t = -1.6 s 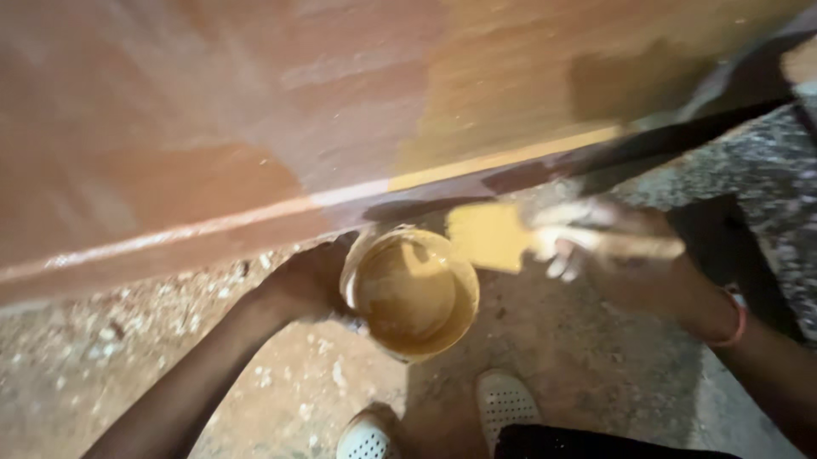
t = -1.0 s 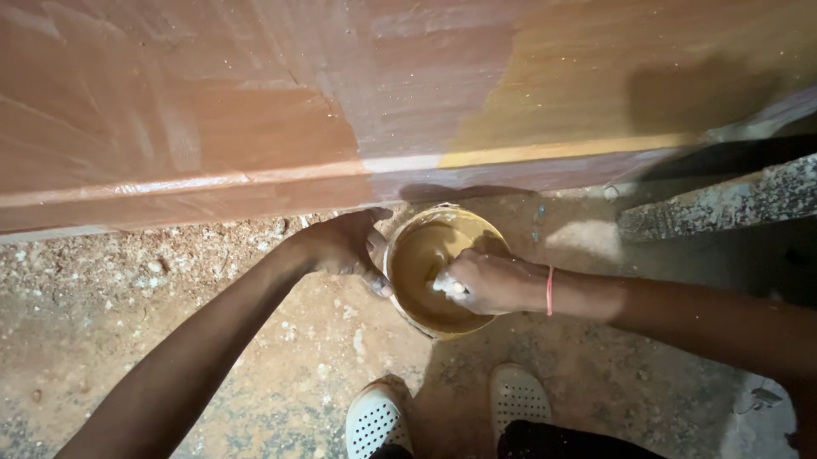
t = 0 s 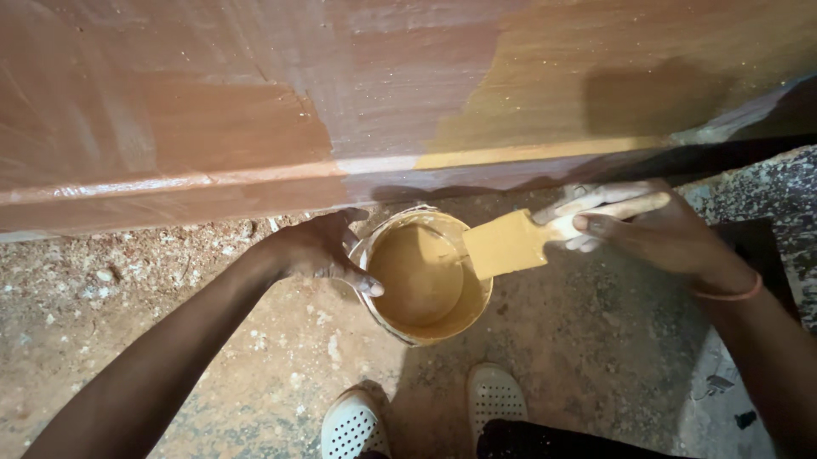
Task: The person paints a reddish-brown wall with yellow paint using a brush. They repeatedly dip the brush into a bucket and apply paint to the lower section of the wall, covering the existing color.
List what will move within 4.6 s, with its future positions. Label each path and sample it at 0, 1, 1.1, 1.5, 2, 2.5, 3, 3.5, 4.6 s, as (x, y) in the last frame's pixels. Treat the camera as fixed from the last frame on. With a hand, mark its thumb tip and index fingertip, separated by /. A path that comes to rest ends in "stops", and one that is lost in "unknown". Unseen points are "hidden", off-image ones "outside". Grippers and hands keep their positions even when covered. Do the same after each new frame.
flat paintbrush with wooden handle: (551, 231) (530, 244) (527, 246) (544, 258) (542, 257) (546, 254) (567, 244) stops
left hand: (375, 294)/(362, 214) (368, 275)/(395, 221) (369, 272)/(399, 222) (363, 267)/(386, 213) (384, 279)/(396, 207) (357, 275)/(392, 225) (348, 281)/(360, 228) (343, 284)/(361, 230) (348, 295)/(374, 218)
right hand: (586, 224)/(575, 215) (567, 213)/(547, 214) (564, 215)/(543, 219) (577, 223)/(566, 223) (566, 249)/(546, 246) (560, 248)/(544, 243) (586, 238)/(576, 240) (607, 193)/(572, 227) (563, 233)/(550, 232)

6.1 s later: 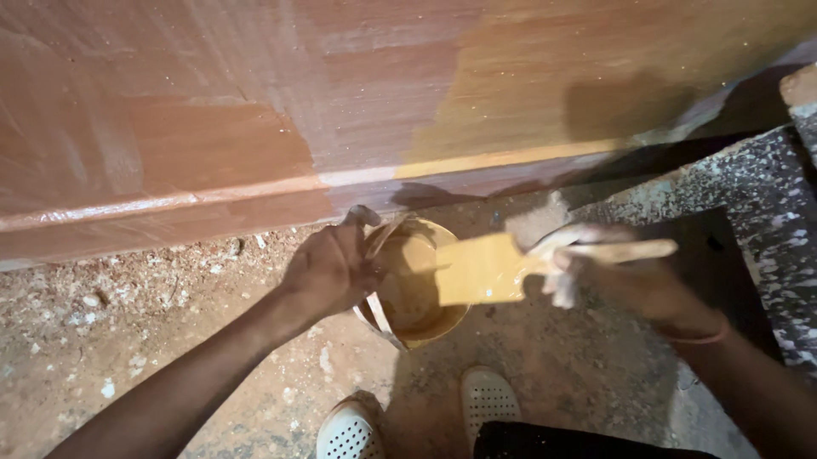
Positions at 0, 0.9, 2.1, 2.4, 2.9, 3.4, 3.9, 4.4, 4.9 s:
small bucket of yellow paint: (411, 282) (346, 308) (374, 311) stops
flat paintbrush with wooden handle: (536, 261) (445, 327) (444, 243) (450, 232) (475, 246) (546, 228) (480, 240) (505, 216) (545, 210)
left hand: (374, 259)/(359, 225) (329, 289)/(302, 247) (489, 315)/(426, 273) (479, 251)/(418, 241) (475, 252)/(442, 228) (481, 253)/(451, 226) (465, 262)/(429, 236) (456, 266)/(442, 237) (490, 265)/(464, 224)
right hand: (567, 257)/(540, 250) (486, 341)/(475, 324) (459, 277)/(454, 257) (470, 263)/(466, 248) (493, 275)/(488, 255) (544, 262)/(541, 252) (501, 268)/(497, 251) (510, 253)/(512, 242) (562, 242)/(554, 231)

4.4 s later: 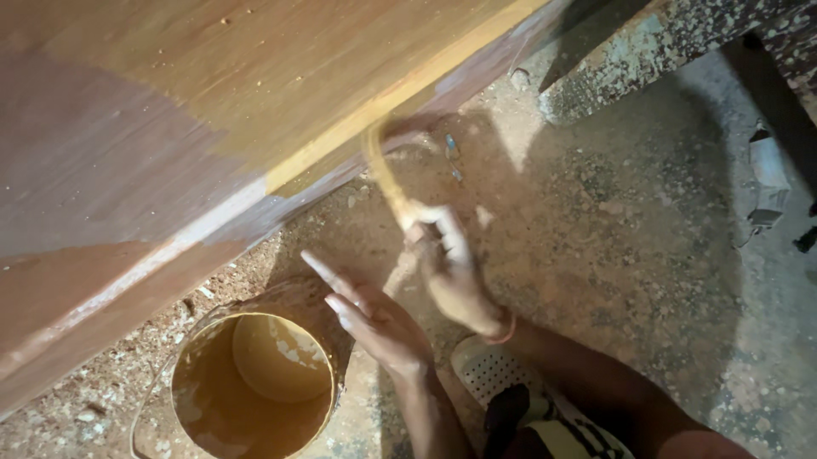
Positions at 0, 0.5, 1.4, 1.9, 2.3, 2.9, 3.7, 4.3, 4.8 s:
flat paintbrush with wooden handle: (393, 191) (454, 151) (566, 103) (548, 123) (540, 100) (571, 77) (414, 214) (493, 184) (398, 216)
left hand: (327, 303)/(326, 251) (323, 327)/(305, 259) (343, 322)/(331, 245) (344, 320)/(334, 245) (348, 321)/(339, 247) (354, 318)/(350, 243) (350, 329)/(328, 264) (360, 327)/(315, 305) (323, 326)/(304, 280)
right hand: (416, 236)/(412, 223) (486, 188)/(477, 173) (567, 150)/(560, 135) (562, 171)/(550, 158) (555, 134)/(541, 130) (562, 119)/(557, 108) (455, 240)/(442, 228) (505, 226)/(495, 214) (406, 263)/(409, 247)

